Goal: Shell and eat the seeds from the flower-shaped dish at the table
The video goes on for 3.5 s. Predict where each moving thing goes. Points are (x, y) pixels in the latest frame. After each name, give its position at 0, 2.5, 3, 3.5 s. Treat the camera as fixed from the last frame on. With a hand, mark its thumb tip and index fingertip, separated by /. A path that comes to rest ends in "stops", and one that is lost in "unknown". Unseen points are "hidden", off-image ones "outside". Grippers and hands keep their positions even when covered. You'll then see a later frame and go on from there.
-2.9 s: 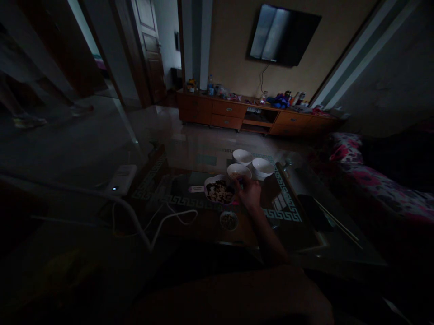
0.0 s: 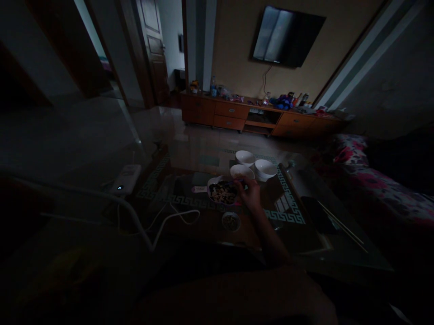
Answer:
small purple tweezers: (237, 183) (236, 185) (251, 174) (241, 183)
right hand: (235, 181)/(234, 182) (233, 183)/(233, 185) (260, 173)/(257, 175) (242, 178)/(242, 183)

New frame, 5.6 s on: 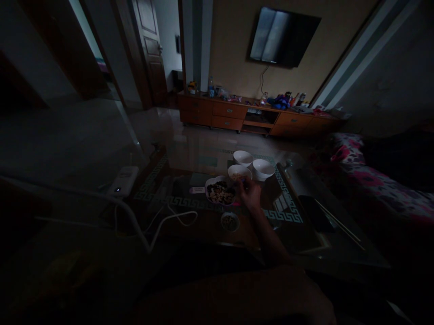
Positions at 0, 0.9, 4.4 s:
small purple tweezers: (235, 185) (227, 187) (225, 187)
left hand: outside (314, 316)/(319, 321) outside
right hand: (239, 179)/(239, 183) (225, 184)/(226, 186) (224, 186)/(224, 188)

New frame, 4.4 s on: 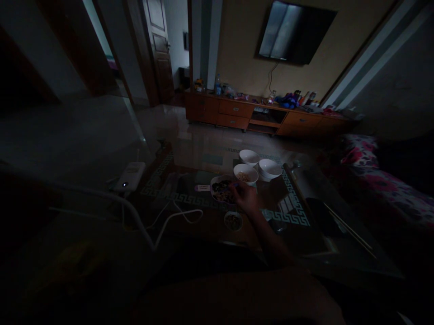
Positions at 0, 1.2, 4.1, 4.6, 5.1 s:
small purple tweezers: (231, 186) (232, 186) (249, 176) (231, 188) (230, 187)
right hand: (229, 185)/(229, 187) (231, 186)/(230, 188) (252, 177)/(249, 178) (230, 188)/(228, 188) (230, 187)/(228, 188)

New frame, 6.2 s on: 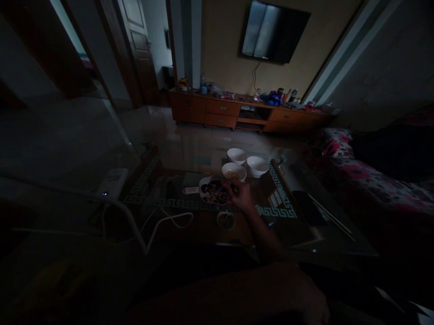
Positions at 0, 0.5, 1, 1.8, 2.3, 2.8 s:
small purple tweezers: (227, 186) (240, 175) (241, 173) (229, 183) stops
left hand: outside outside outside outside outside/(326, 323) outside
right hand: (224, 184)/(223, 187) (247, 173)/(244, 175) (250, 173)/(247, 174) (229, 180)/(230, 184) (230, 180)/(230, 184) (227, 183)/(227, 185)

